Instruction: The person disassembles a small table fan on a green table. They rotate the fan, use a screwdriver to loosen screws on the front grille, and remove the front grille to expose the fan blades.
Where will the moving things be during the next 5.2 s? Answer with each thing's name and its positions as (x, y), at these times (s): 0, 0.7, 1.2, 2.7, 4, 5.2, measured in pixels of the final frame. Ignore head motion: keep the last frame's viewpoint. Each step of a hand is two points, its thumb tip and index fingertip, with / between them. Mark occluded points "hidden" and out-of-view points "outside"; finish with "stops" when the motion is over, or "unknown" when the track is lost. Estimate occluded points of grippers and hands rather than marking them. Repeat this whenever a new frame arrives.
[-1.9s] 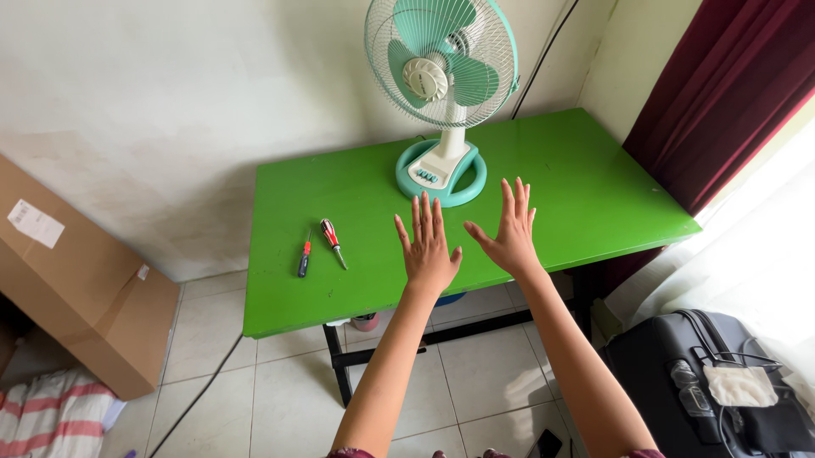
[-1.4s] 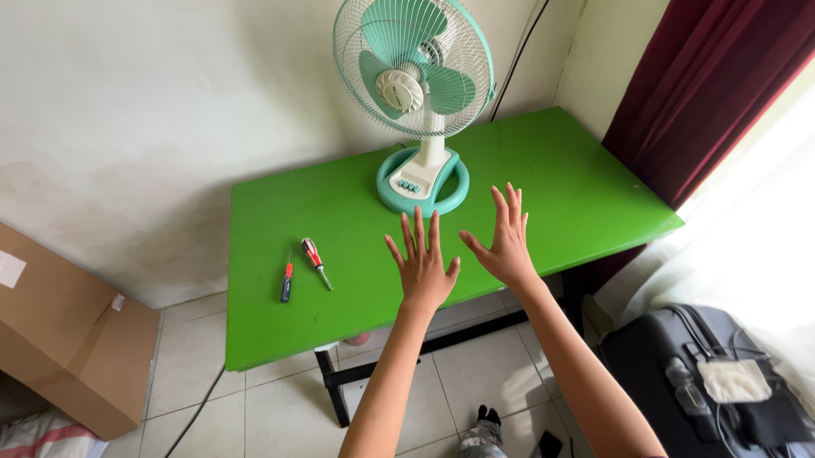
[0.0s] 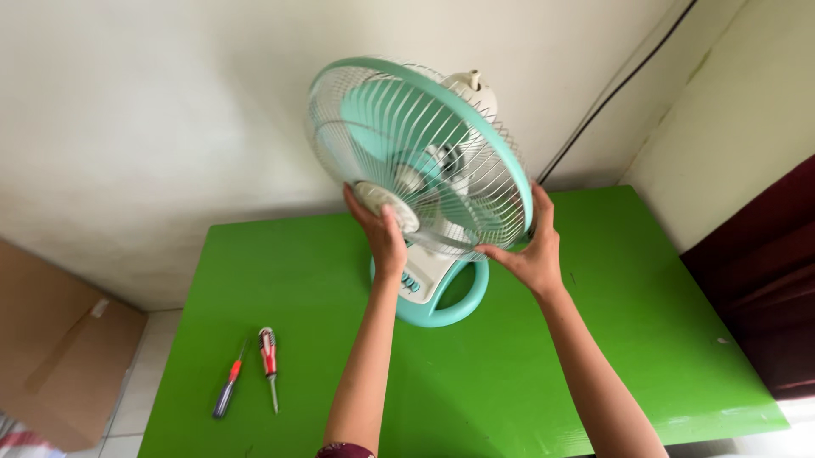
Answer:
teal and white table fan: (427, 184) (436, 158) (484, 147) (498, 166) (475, 157) (456, 173)
left hand: (386, 208)/(346, 187) (395, 212)/(348, 195) (437, 202)/(390, 187) (437, 67)/(442, 62) (398, 178)/(401, 163) (423, 239)/(436, 228)
right hand: (476, 248)/(536, 181) (501, 236)/(547, 165) (542, 226)/(593, 155) (589, 159)/(662, 130) (535, 235)/(630, 231) (585, 236)/(583, 209)

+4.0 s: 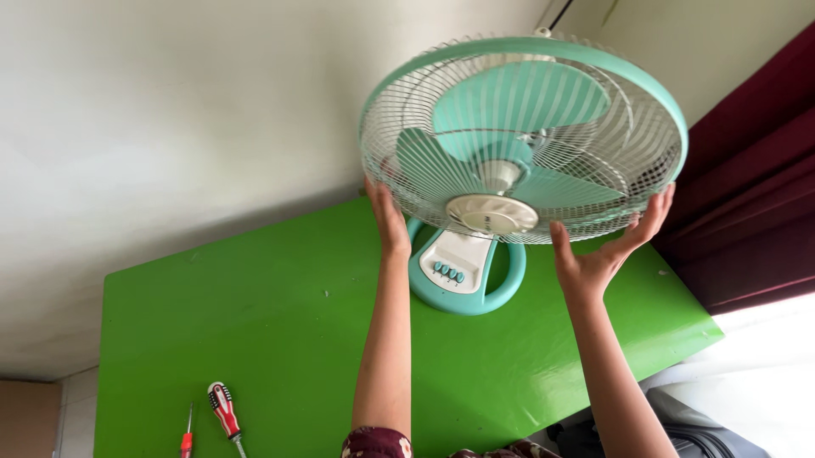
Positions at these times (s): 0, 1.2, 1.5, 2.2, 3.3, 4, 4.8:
teal and white table fan: (503, 172) (425, 174) (481, 172) (453, 166) (497, 175) (513, 221) (513, 223)
left hand: (380, 188)/(371, 164) (420, 244)/(424, 223) (554, 255)/(447, 255) (559, 247)/(516, 247) (534, 290)/(472, 258) (547, 305)/(525, 301) (546, 298)/(557, 297)
right hand: (553, 223)/(658, 204) (612, 218)/(607, 191) (543, 131)/(539, 87) (497, 151)/(462, 71) (562, 176)/(587, 108) (552, 291)/(563, 289) (557, 279)/(567, 283)

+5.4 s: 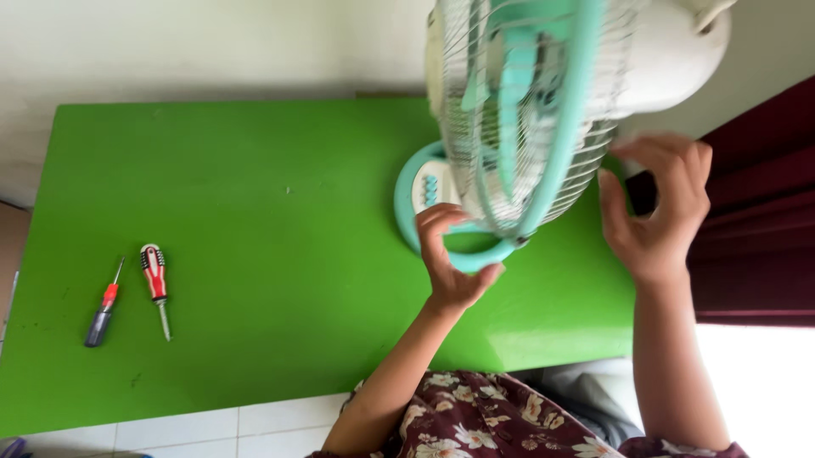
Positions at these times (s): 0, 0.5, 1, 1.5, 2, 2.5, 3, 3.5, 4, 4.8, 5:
teal and white table fan: (535, 127) (514, 108) (525, 91) (526, 106) (528, 175) (513, 253) (476, 268) (471, 262) (456, 278) (483, 313) (472, 329)
left hand: (502, 260)/(461, 213) (521, 233)/(432, 200) (517, 226)/(461, 184) (485, 244)/(464, 170) (500, 288)/(474, 207) (499, 316)/(521, 267) (494, 334)/(521, 304) (488, 326)/(515, 283) (512, 344)/(505, 273) (492, 337)/(426, 262) (469, 345)/(417, 276)
right hand: (598, 172)/(617, 150) (555, 130)/(581, 6) (566, 122)/(607, 51) (542, 162)/(603, 105) (530, 226)/(626, 178) (582, 289)/(728, 320) (546, 310)/(622, 297) (540, 309)/(617, 303) (572, 333)/(612, 264) (550, 396)/(618, 353) (526, 417)/(597, 380)

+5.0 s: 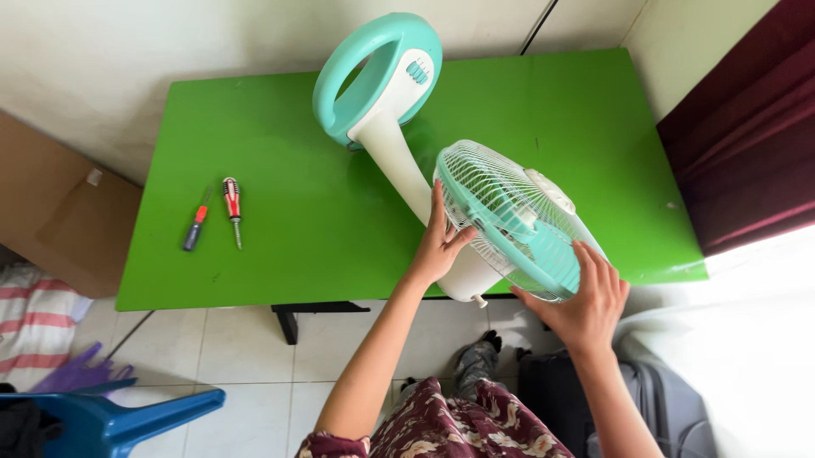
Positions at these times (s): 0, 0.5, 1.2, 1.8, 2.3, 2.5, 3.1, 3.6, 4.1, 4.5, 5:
teal and white table fan: (471, 204) (435, 223) (463, 199) (454, 171) (417, 121) (407, 110) (421, 106) (410, 93) (405, 65) (413, 74) (422, 76)
left hand: (474, 231)/(435, 182) (479, 258)/(410, 206) (437, 240)/(404, 173) (458, 210)/(386, 162) (390, 168)/(364, 102) (368, 154)/(365, 89) (390, 125)/(369, 89) (381, 130)/(355, 94) (368, 91)/(353, 62) (371, 87)/(365, 64) (375, 102)/(363, 70)
right hand: (520, 286)/(578, 245) (496, 276)/(523, 258) (420, 166)/(414, 153) (417, 121)/(422, 118) (403, 83)/(420, 86) (411, 95)/(427, 77) (418, 122)/(435, 86) (427, 148)/(437, 99) (412, 126)/(432, 77) (416, 132)/(442, 88) (421, 141)/(445, 105)

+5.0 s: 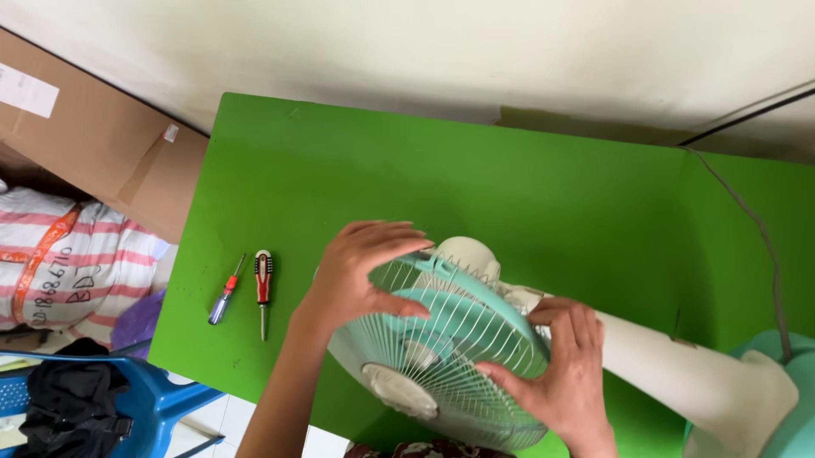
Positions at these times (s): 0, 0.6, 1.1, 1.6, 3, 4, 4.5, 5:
teal and white table fan: (503, 337) (498, 342) (486, 358) (486, 356) (495, 381) stops
screwdriver with dark blue handle and red collar: (227, 290) (227, 290) (227, 290) (227, 290) (227, 290) (227, 290) (220, 332) (173, 395)
left hand: (426, 318)/(423, 247) (424, 274)/(429, 257) (423, 265)/(431, 253) (420, 339)/(413, 297) (208, 404)/(203, 372) (228, 317)/(256, 316) (245, 316)/(254, 310) (198, 382)/(211, 373)
right hand: (481, 367)/(534, 322) (445, 369)/(458, 289) (425, 355)/(459, 283) (435, 419)/(494, 391) (212, 423)/(236, 392) (239, 367)/(260, 357) (231, 342)/(242, 345) (206, 396)/(223, 393)

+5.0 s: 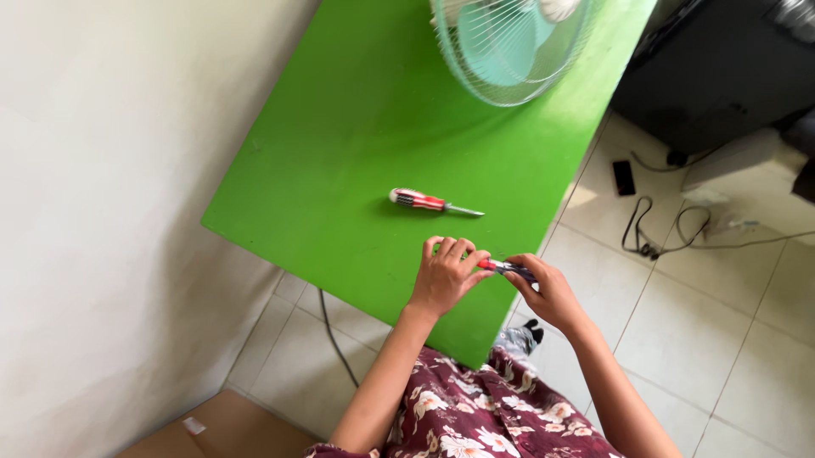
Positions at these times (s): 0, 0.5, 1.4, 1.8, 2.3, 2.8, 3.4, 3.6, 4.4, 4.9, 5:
teal and white table fan: (512, 38) (512, 38) (512, 38) (512, 38) (512, 38) (512, 38) (512, 38) outside outside stops
screwdriver with dark blue handle and red collar: (494, 265) (698, 301) outside outside outside outside outside outside outside outside outside
left hand: (488, 274)/(483, 254) (629, 278)/(621, 270) (774, 98)/(753, 99) outside outside outside outside outside outside outside outside
right hand: (507, 275)/(509, 261) (670, 296)/(672, 282) outside outside outside outside outside outside outside outside outside

